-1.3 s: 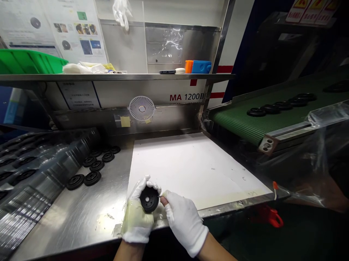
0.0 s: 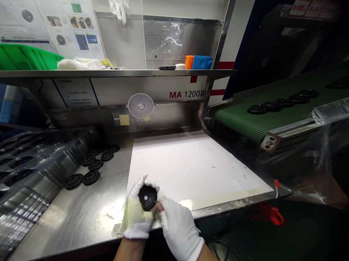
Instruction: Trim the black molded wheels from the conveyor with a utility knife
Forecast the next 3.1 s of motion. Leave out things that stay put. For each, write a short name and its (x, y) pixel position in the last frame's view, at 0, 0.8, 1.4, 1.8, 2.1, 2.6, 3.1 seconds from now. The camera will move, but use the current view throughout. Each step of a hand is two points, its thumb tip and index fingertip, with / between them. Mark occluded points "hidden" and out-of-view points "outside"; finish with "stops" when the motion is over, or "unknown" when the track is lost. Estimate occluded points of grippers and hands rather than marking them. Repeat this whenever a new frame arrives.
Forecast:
utility knife: (158, 202) (157, 201) (157, 201) (156, 203) (152, 208) (153, 209) (173, 214)
left hand: (147, 180)/(145, 175) (145, 184)/(147, 174) (145, 181)/(149, 175) (143, 183)/(145, 173) (141, 184)/(140, 175) (141, 183)/(143, 178) (137, 184)/(141, 177)
right hand: (161, 204)/(160, 210) (160, 205)/(159, 211) (162, 204)/(158, 206) (160, 206)/(159, 212) (157, 209)/(157, 216) (157, 211)/(156, 218) (163, 218)/(168, 218)

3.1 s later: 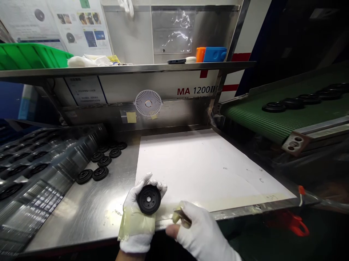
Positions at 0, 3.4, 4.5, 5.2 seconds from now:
utility knife: (182, 216) (196, 214) (193, 226) (193, 235)
black molded wheel: (149, 199) (173, 237) (172, 247) outside
left hand: (145, 183)/(148, 176) (166, 189)/(192, 202) (177, 196)/(202, 217) (179, 232)/(188, 215)
right hand: (172, 220)/(177, 221) (214, 207)/(202, 217) (215, 212)/(196, 225) (210, 218)/(208, 234)

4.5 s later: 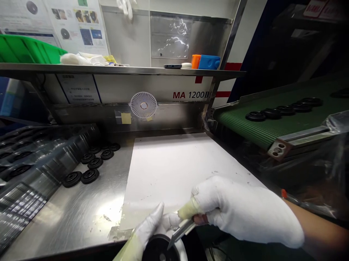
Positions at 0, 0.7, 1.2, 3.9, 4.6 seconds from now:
utility knife: (182, 231) (182, 240) outside (168, 182) (161, 203)
black molded wheel: (161, 253) outside outside (78, 183) (78, 183)
black molded wheel: (256, 117) (256, 117) (256, 117) (165, 201) (157, 201)
left hand: (168, 200)/(192, 221) (168, 237)/(179, 219) (177, 257)/(189, 242) (165, 180)/(171, 180) unknown
right hand: (204, 216)/(185, 229) (199, 222)/(197, 239) (208, 244)/(215, 257) (170, 191)/(167, 191) (165, 205)/(164, 207)

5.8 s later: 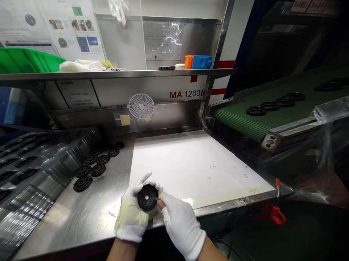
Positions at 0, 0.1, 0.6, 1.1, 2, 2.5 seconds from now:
utility knife: (158, 199) (159, 197) (158, 199) (157, 202) (154, 205) (155, 206)
right hand: (161, 201)/(159, 204) (163, 199)/(161, 203) (161, 203)/(160, 207) (161, 205)/(159, 209) (159, 207)/(157, 211) (160, 208)/(158, 210)

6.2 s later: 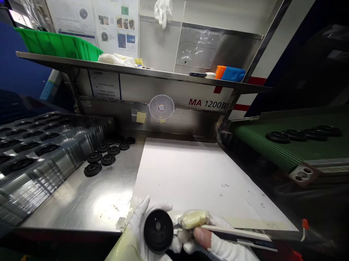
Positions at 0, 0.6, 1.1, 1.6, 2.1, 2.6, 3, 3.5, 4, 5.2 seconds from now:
utility knife: (229, 233) (215, 235) (214, 237) (208, 234) (213, 239) (213, 239) (211, 237) (211, 237) (208, 233) (217, 230)
black molded wheel: (159, 230) (162, 238) (162, 242) (159, 244) (161, 244) (162, 243) (161, 242) (160, 242) (159, 240) (160, 232)
left hand: (155, 198)/(170, 205) (160, 204)/(177, 215) (159, 211)/(178, 229) (158, 212)/(181, 245) (158, 212)/(175, 229) (160, 214)/(176, 230) (158, 212)/(173, 227) (159, 212)/(173, 225) (158, 210)/(174, 227) (172, 226)/(169, 216)
right hand: (197, 225)/(186, 222) (180, 228)/(173, 226) (177, 236)/(178, 231) (171, 234)/(172, 254) (175, 233)/(169, 230) (178, 231)/(171, 224) (174, 229)/(178, 250) (173, 230)/(177, 260) (173, 230)/(175, 244) (190, 219)/(190, 222)

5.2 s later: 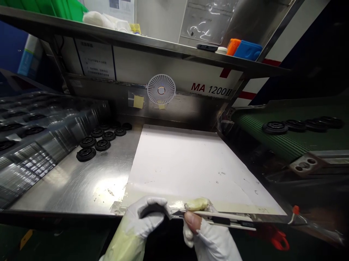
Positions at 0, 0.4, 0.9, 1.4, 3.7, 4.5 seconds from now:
utility knife: (215, 219) (210, 222) (212, 219) (203, 207) (168, 174) (168, 189)
black molded wheel: (155, 220) (162, 223) (163, 226) (168, 239) (84, 152) (84, 152)
black molded wheel: (295, 125) (295, 125) (295, 125) (295, 125) hidden (155, 193)
left hand: (168, 214)/(165, 203) (176, 221)/(172, 211) (178, 229)/(177, 218) outside/(190, 242) unknown
right hand: (188, 207)/(186, 209) (178, 210)/(175, 215) (181, 218)/(182, 225) (180, 226)/(180, 227) (172, 180)/(169, 176) (172, 194)/(165, 190)

